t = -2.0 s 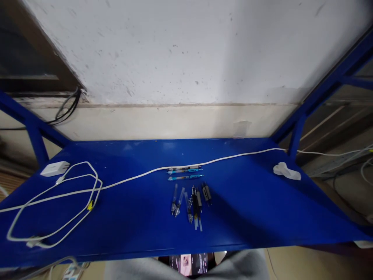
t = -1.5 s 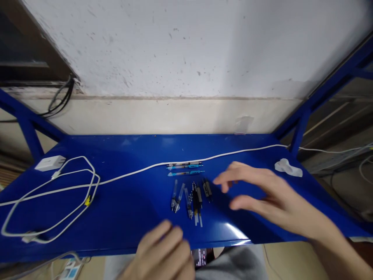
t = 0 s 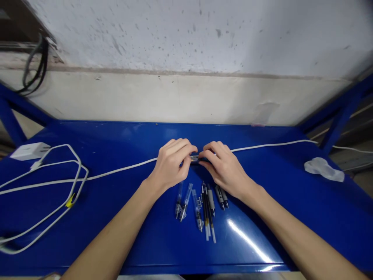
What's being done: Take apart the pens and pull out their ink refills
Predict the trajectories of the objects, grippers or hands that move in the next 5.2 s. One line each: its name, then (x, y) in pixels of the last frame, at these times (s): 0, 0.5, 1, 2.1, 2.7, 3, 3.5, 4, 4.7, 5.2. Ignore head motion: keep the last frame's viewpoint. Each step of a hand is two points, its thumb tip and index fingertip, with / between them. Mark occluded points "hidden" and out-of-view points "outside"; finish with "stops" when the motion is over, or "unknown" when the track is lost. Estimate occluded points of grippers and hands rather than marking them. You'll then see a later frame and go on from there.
left hand: (189, 153)/(198, 155) (195, 149)/(195, 152) (190, 151)/(185, 164) stops
right hand: (201, 161)/(199, 160) (206, 154)/(202, 150) (208, 156)/(201, 155) (204, 158)/(200, 156) (204, 157)/(201, 155) (204, 157)/(201, 159) (199, 161)/(195, 156) (199, 162)/(196, 159) (205, 158)/(197, 156) (203, 159)/(198, 159)

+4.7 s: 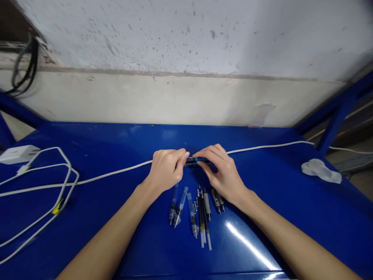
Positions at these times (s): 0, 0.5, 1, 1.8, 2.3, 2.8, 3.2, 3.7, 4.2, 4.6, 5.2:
blue pen with clear barrel: (191, 160) (190, 159) (186, 157) (184, 149) hidden hidden hidden hidden hidden (174, 154) (173, 155)
blue pen grip section: hidden hidden hidden (213, 150) (220, 148) (209, 156) hidden hidden hidden hidden (222, 196)
left hand: (186, 153)/(180, 166) (187, 154)/(181, 167) (190, 154)/(179, 165) (185, 148)/(188, 150) (175, 144)/(182, 147) (176, 143)/(182, 147) (175, 143)/(181, 147) (175, 144)/(181, 147) (176, 145)/(182, 148) (182, 147)/(186, 150) (183, 147)/(186, 150)
right hand: (200, 160)/(192, 158) (198, 160)/(193, 161) (209, 157)/(204, 159) (210, 150)/(205, 151) (218, 145)/(213, 150) (208, 155)/(203, 160) (197, 169)/(195, 175) (198, 190)/(195, 203) (197, 186)/(196, 194) (223, 176)/(225, 179) (213, 176)/(220, 180)

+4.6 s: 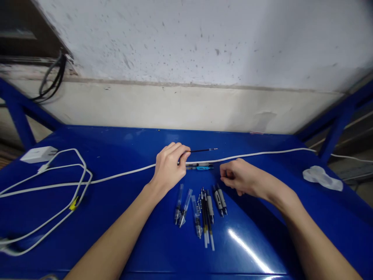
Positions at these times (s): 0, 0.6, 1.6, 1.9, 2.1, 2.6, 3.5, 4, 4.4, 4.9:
blue pen with clear barrel: (180, 159) (179, 159) (183, 159) (184, 160) (184, 159) (185, 160) (185, 160) (183, 158) (165, 207) (169, 204)
blue pen grip section: hidden (225, 198) (232, 203) stops
black ink refill: (202, 150) (203, 150) (210, 175) (210, 180) (208, 181) (206, 189) (210, 212) stops
left hand: (187, 152)/(190, 155) (187, 152)/(191, 155) (191, 155)/(192, 156) (191, 155)/(191, 157) (191, 155)/(191, 157) (191, 156)/(191, 157) (191, 156)/(192, 158) (189, 154)/(190, 155) (176, 180)/(173, 186) (186, 143)/(188, 147)
right hand: (225, 180)/(227, 183) (215, 180)/(222, 184) (214, 150)/(214, 161) (203, 164)/(209, 172) (203, 163)/(208, 174) (198, 169)/(205, 181) (198, 185)/(207, 186) (202, 167)/(209, 178) (207, 162)/(208, 165) (205, 171)/(208, 169)

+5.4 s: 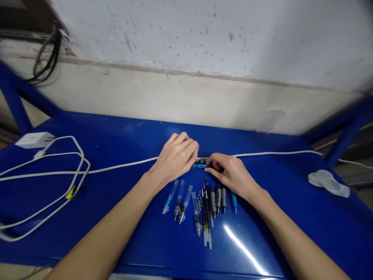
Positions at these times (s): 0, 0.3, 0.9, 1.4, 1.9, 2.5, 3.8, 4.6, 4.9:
blue pen with clear barrel: (198, 166) (198, 166) (198, 166) (198, 166) (198, 166) (201, 169) (208, 157) stops
left hand: (197, 149)/(196, 153) (199, 152)/(199, 158) (199, 153)/(198, 159) (199, 153)/(198, 160) (200, 154)/(198, 161) (200, 154)/(199, 161) (203, 154)/(202, 156) (204, 158)/(200, 162) (202, 158)/(197, 164)
right hand: (206, 169)/(208, 168) (206, 168)/(208, 168) (203, 170)/(204, 167) (203, 171)/(205, 169) (203, 172)/(204, 169) (203, 171)/(204, 169) (215, 155)/(212, 160) (212, 157)/(208, 160) (208, 159)/(206, 163)

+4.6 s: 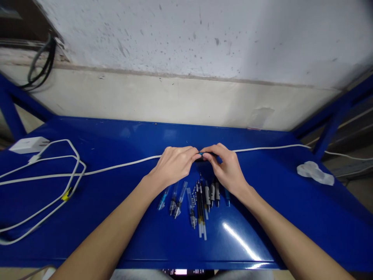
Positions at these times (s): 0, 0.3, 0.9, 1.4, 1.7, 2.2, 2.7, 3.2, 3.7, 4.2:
blue pen with clear barrel: (200, 153) (199, 154) (198, 155) (199, 150) (197, 152) (185, 145) hidden hidden hidden hidden
blue pen grip section: hidden hidden hidden hidden hidden (218, 149) (224, 151) (230, 153) (235, 155) (233, 181)
left hand: (197, 154)/(194, 159) (196, 155)/(191, 162) (194, 154)/(189, 161) (197, 153)/(196, 154) (196, 151)/(193, 155) (186, 142)/(187, 147) (187, 144)/(188, 149) (188, 145)/(190, 152) (190, 146)/(192, 152) (192, 148)/(194, 154)
right hand: (204, 153)/(201, 157) (201, 155)/(199, 159) (207, 155)/(201, 156) (214, 153)/(199, 149) (205, 155)/(198, 151) (214, 148)/(209, 150) (192, 180)/(189, 182) (194, 180)/(191, 186) (222, 156)/(218, 155) (229, 175)/(228, 179)

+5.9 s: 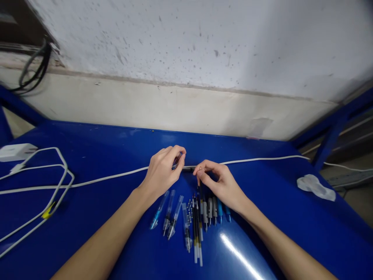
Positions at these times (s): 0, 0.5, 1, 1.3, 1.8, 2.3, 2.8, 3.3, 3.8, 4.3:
blue pen with clear barrel: (176, 161) (177, 161) (177, 161) (177, 162) (178, 160) (168, 154) (167, 153) (142, 183) (155, 199) (165, 216)
black ink refill: (199, 194) (201, 221) stops
left hand: (182, 155)/(185, 156) (183, 156)/(185, 157) (182, 156)/(185, 157) (183, 155)/(185, 156) (182, 156)/(184, 158) (176, 150)/(176, 153) (177, 149)/(177, 153) (160, 173)/(153, 182) (167, 186)/(169, 186) (181, 153)/(186, 154)
right hand: (197, 172)/(195, 178) (190, 186)/(198, 189) (188, 188)/(205, 198) (189, 187)/(203, 197) (199, 169)/(206, 181) (210, 160)/(216, 175) (210, 158)/(217, 173) (207, 159)/(208, 168) (203, 165)/(200, 167) (198, 171)/(199, 170)

